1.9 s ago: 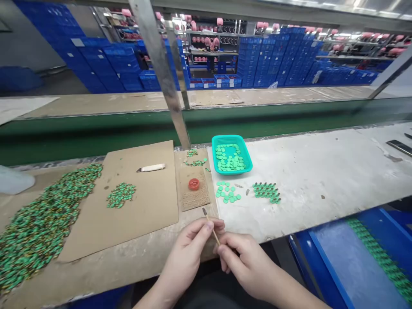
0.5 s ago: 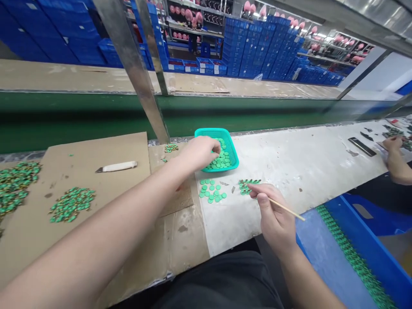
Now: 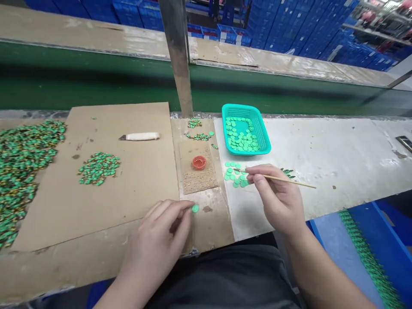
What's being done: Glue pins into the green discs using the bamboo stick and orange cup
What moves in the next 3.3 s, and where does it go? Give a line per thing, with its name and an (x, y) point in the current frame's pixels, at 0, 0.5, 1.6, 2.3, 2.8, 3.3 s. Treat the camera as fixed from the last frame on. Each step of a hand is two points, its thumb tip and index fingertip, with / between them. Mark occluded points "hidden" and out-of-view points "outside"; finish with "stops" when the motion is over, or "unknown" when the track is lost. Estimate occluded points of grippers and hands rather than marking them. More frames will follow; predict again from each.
bamboo glue stick: (275, 178) (233, 136) (224, 142) (231, 212) (231, 211) (226, 166)
green disc: (195, 209) (194, 206) (201, 208) (207, 206) stops
left hand: (189, 212)/(193, 208) (191, 220)/(198, 215) (196, 223)/(201, 221) (196, 242)/(209, 226) (200, 239)/(209, 223) (200, 242)/(208, 226)
right hand: (252, 175)/(244, 173) (208, 148)/(209, 155) (197, 151)/(203, 163) (207, 204)/(202, 217) (206, 204)/(202, 216) (211, 171)/(211, 177)

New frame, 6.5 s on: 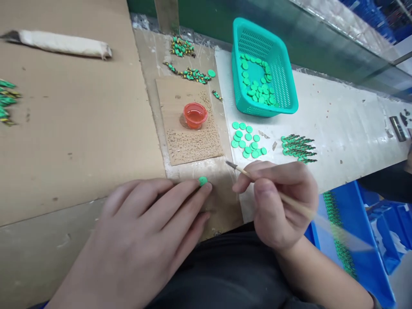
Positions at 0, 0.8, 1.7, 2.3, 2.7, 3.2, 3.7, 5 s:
bamboo glue stick: (296, 204) (269, 237) (277, 231) (349, 243) (353, 248) (315, 233) (295, 176) (263, 153)
green disc: (203, 181) (213, 194) (205, 190) (205, 190) (205, 190) (205, 190) (205, 190) (210, 184)
green and gold pin: hidden hidden hidden (252, 264) (256, 277) (236, 256) (207, 191) (217, 190)
left hand: (200, 216)/(210, 192) (204, 217)/(208, 205) unknown
right hand: (260, 182)/(253, 191) (231, 207)/(216, 212) (251, 209)/(237, 216) unknown

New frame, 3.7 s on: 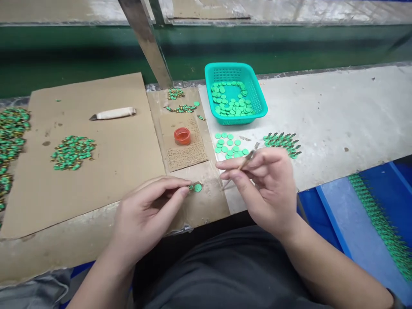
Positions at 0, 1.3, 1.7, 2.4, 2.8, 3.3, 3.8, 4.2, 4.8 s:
bamboo glue stick: (241, 167) (228, 154) (220, 153) (222, 157) (226, 164) (220, 166) (225, 162) (252, 178) (251, 182)
green disc: (198, 187) (201, 185) (201, 185) (200, 184) (201, 185) (200, 188) (200, 186) (197, 204) (198, 220)
green and gold pin: (191, 187) (201, 187) (200, 187) (199, 187) (200, 188) (199, 188) (197, 189) (190, 205) (189, 223)
left hand: (186, 187)/(190, 188) (199, 187)/(201, 186) (197, 186)/(200, 182) (196, 186)/(199, 186) (196, 187)/(197, 188) (198, 188)/(198, 192) (195, 188)/(196, 189) (188, 198)/(190, 203) (192, 216)/(192, 222)
right hand: (229, 172)/(233, 165) (204, 182)/(209, 186) (198, 179)/(202, 182) (199, 179)/(206, 186) (200, 184)/(211, 197) (198, 185)/(203, 195) (201, 181)/(210, 191) (226, 190)/(232, 197) (227, 190)/(227, 198)

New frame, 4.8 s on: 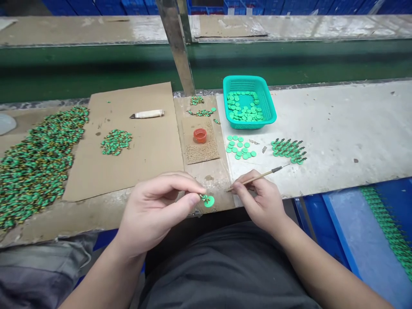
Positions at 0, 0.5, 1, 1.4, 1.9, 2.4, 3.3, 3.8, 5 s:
bamboo glue stick: (255, 179) (255, 179) (255, 179) (255, 178) (250, 182) (254, 180) (255, 181) (251, 183) outside
green disc: (209, 201) (212, 207) (212, 210) (207, 191) hidden hidden (219, 213) (212, 189) hidden
green and gold pin: (203, 197) (205, 208) (203, 198) (202, 191) hidden hidden (208, 213) (207, 188) hidden
left hand: (205, 194)/(205, 197) (204, 204)/(213, 207) (202, 206)/(212, 213) (201, 191)/(205, 196) unknown
right hand: (234, 183)/(233, 190) (235, 183)/(233, 190) (234, 183)/(234, 191) (234, 183)/(233, 188) (233, 182)/(231, 191) (235, 184)/(233, 191) (236, 184)/(234, 193) (238, 186)/(237, 195) (405, 192)/(409, 189)

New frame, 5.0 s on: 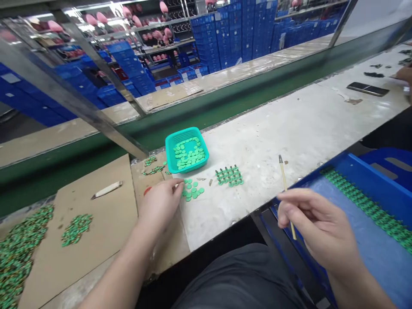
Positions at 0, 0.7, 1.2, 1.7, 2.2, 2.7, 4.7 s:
bamboo glue stick: (287, 197) (234, 195) (201, 201) (197, 208) (198, 207) (175, 199) (139, 183)
green disc: hidden hidden hidden (129, 276) (152, 250) (151, 244) (160, 242)
left hand: (180, 185)/(181, 186) (172, 219)/(173, 223) (142, 245)/(150, 244) (126, 280)/(133, 277) (148, 255)/(153, 251) (147, 253)/(151, 245) (151, 264)/(159, 255)
right hand: (277, 202)/(280, 198) (234, 186)/(233, 193) (191, 197)/(210, 199) (186, 206)/(203, 209) (191, 202)/(196, 207) (164, 200)/(173, 204) (131, 194)/(139, 200)

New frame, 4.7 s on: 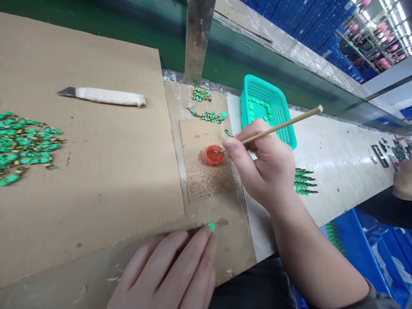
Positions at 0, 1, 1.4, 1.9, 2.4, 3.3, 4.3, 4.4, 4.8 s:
bamboo glue stick: (269, 131) (302, 263) (296, 258) (318, 218) (269, 119) (331, 147) (298, 237) stops
green disc: (211, 227) (217, 219) stops
left hand: (203, 259)/(213, 246) (203, 271)/(219, 251) (199, 274)/(219, 251) (207, 269)/(222, 241) unknown
right hand: (223, 138)/(232, 157) (237, 243)/(248, 266) (237, 243)/(238, 262) (225, 219)/(227, 214) (226, 131)/(243, 157) (255, 159)/(257, 179) (230, 234)/(244, 258) (230, 226)/(239, 248) (232, 226)/(242, 247)

